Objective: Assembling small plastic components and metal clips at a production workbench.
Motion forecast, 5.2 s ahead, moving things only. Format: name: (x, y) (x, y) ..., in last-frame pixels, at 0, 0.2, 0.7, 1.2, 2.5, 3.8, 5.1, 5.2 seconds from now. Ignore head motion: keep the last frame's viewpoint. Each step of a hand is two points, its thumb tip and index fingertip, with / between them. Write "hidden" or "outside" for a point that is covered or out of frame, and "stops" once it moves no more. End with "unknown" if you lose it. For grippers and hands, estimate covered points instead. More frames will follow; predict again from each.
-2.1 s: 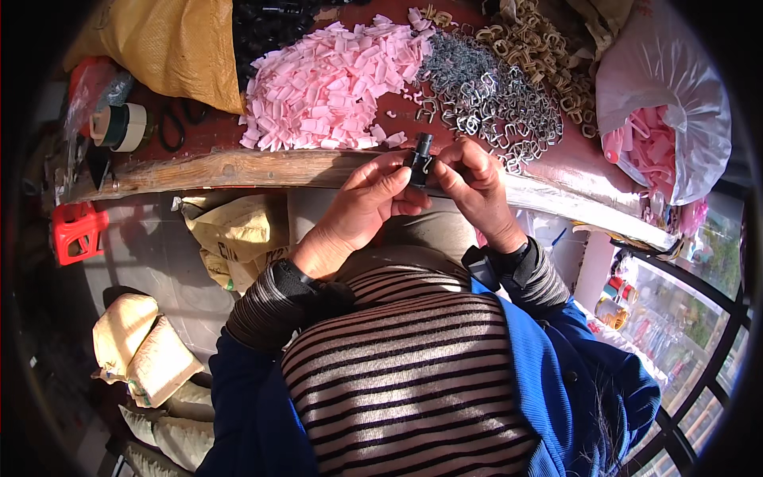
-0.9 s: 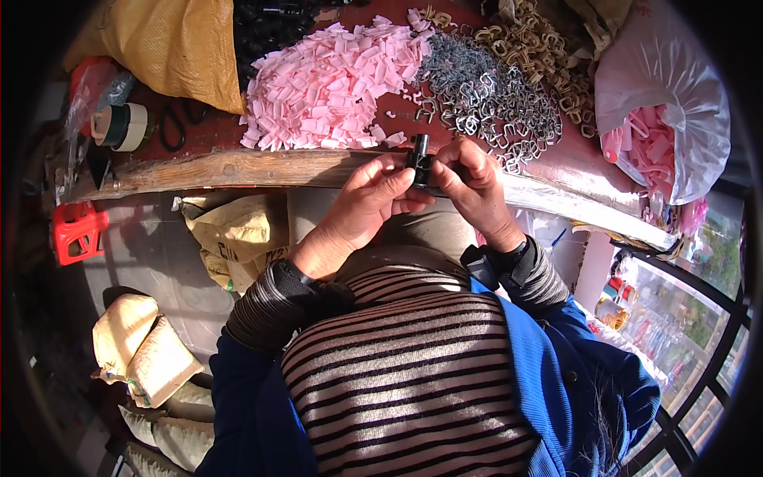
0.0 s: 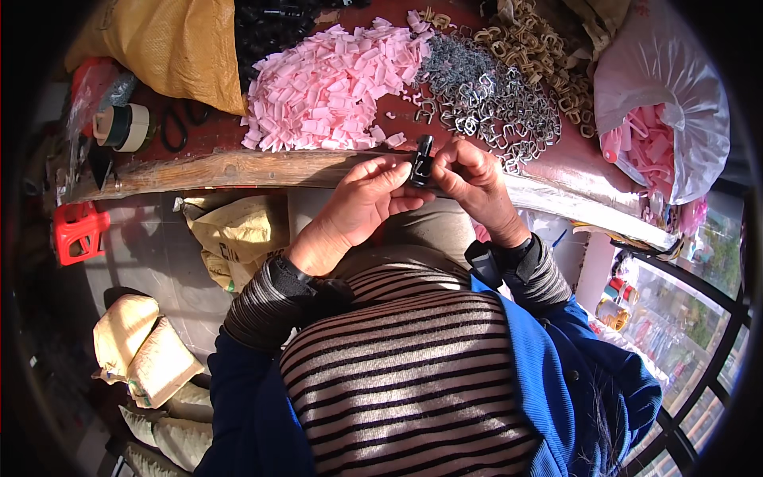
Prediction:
left hand: (402, 161)/(422, 161) (400, 162)/(420, 162) (401, 163)/(422, 163) (404, 165)/(422, 166) (412, 177)/(424, 170) stops

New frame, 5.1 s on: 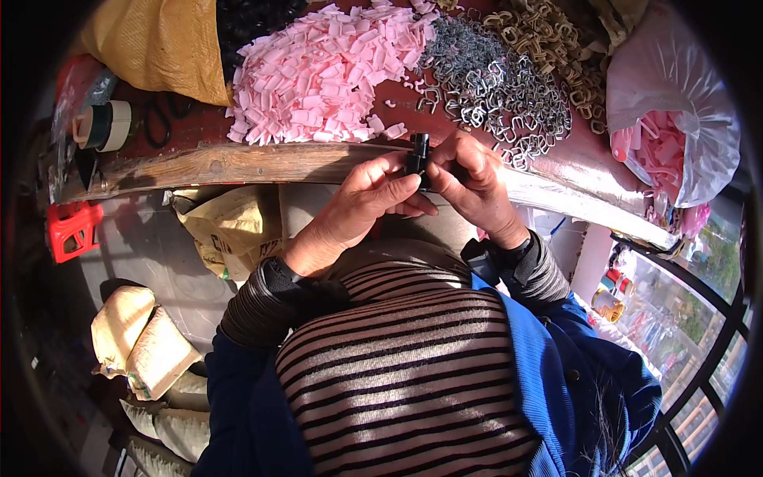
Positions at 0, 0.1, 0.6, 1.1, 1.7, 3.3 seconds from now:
left hand: (416, 175)/(429, 163) (414, 171)/(427, 161) (409, 162)/(427, 160) (404, 155)/(425, 153) (397, 152)/(421, 153) (404, 161)/(423, 155)
right hand: (430, 169)/(441, 164) (430, 169)/(441, 163) (430, 169)/(446, 163) (435, 162)/(447, 162) (440, 156)/(446, 158) (424, 174)/(434, 167)

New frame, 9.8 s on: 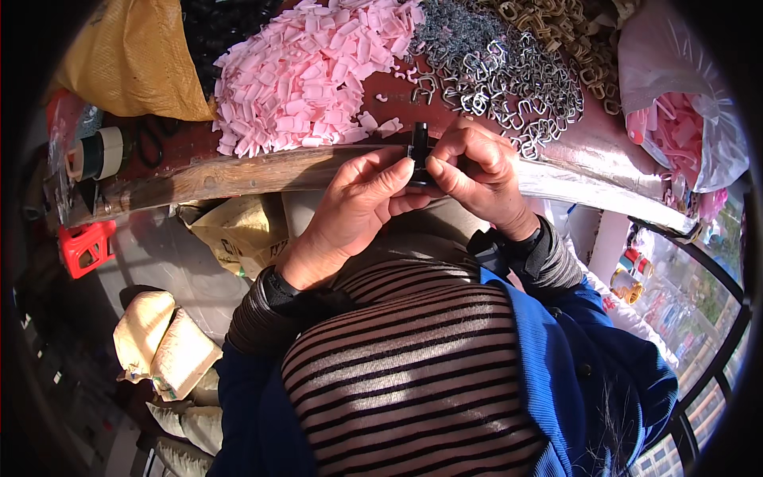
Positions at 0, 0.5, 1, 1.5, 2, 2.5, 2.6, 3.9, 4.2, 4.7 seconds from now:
black plastic valve body: (420, 155) (418, 152) (418, 156) (418, 154) (419, 154) (422, 160) (422, 161) (393, 157) (415, 153) (412, 132)
tan plastic clip: hidden hidden hidden hidden hidden hidden hidden hidden (525, 131) (448, 149)
left hand: (401, 159)/(425, 152) (402, 157)/(427, 153) (399, 160)/(421, 154) (403, 157)/(423, 150) (405, 161)/(426, 156) (409, 176)/(428, 163) (409, 177)/(428, 164) (385, 176)/(404, 147) (403, 167)/(424, 147) (396, 144)/(423, 135)
right hand: (429, 163)/(442, 161) (432, 157)/(436, 155) (426, 181)/(435, 171) (430, 169)/(440, 160) (429, 174)/(439, 166) (431, 189)/(437, 179) (431, 190)/(438, 180) (576, 97)/(579, 90) (541, 119)/(530, 116) (462, 145)/(450, 136)

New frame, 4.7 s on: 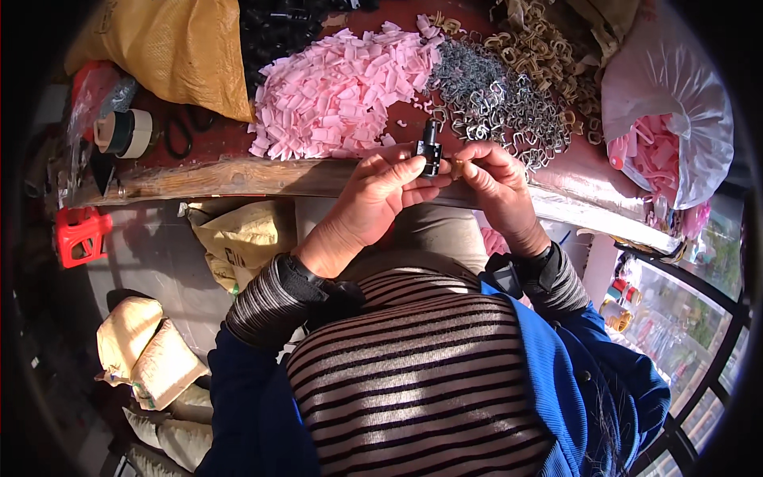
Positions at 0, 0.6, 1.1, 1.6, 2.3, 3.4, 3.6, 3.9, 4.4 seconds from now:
black plastic valve body: (429, 150) (430, 153) (432, 145) (447, 164) (476, 230) (436, 274) (429, 272) (433, 275) (442, 239)
tan plastic clip: (457, 168) (460, 164) (449, 149) (471, 168) (486, 237) (433, 276) (427, 275) (431, 279) (441, 243)
left hand: (417, 158)/(438, 154) (421, 163)/(435, 156) (420, 150)/(435, 146) (433, 168)/(448, 162) (459, 239)/(478, 223) (420, 279)/(437, 266) (418, 281)/(433, 270) (422, 279)/(433, 270) (432, 244)/(442, 237)
right hand: (468, 165)/(458, 157) (466, 174)/(458, 165) (458, 149)/(450, 141) (483, 165)/(473, 165) (497, 236)/(495, 228) outside outside outside/(462, 475) (544, 440)/(528, 433)

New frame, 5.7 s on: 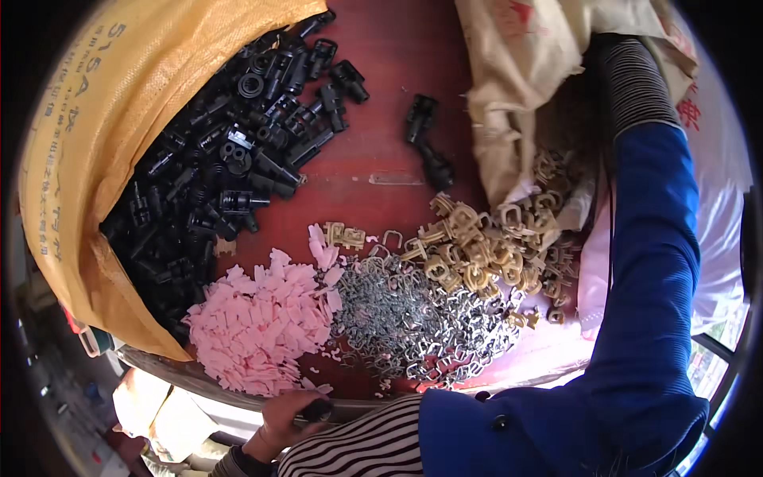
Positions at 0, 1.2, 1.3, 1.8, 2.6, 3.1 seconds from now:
black plastic valve body: (314, 413) (323, 384) (323, 375) (336, 367) (331, 377) (336, 331)
tan plastic clip: hidden hidden hidden (346, 374) (341, 384) (345, 341)
beige woven sack: (542, 66) (532, 69) (538, 86) (530, 90) (565, 62) hidden
left hand: (327, 421)/(321, 398) (336, 393)/(332, 361) (339, 385)/(328, 352) (343, 381)/(334, 351) (337, 391)/(334, 363) (319, 381)/(310, 354)
right hand: (563, 9)/(563, 2) (471, 72)/(449, 84) (442, 131)/(423, 145) (380, 156)/(365, 183) (583, 26)/(562, 26) unknown

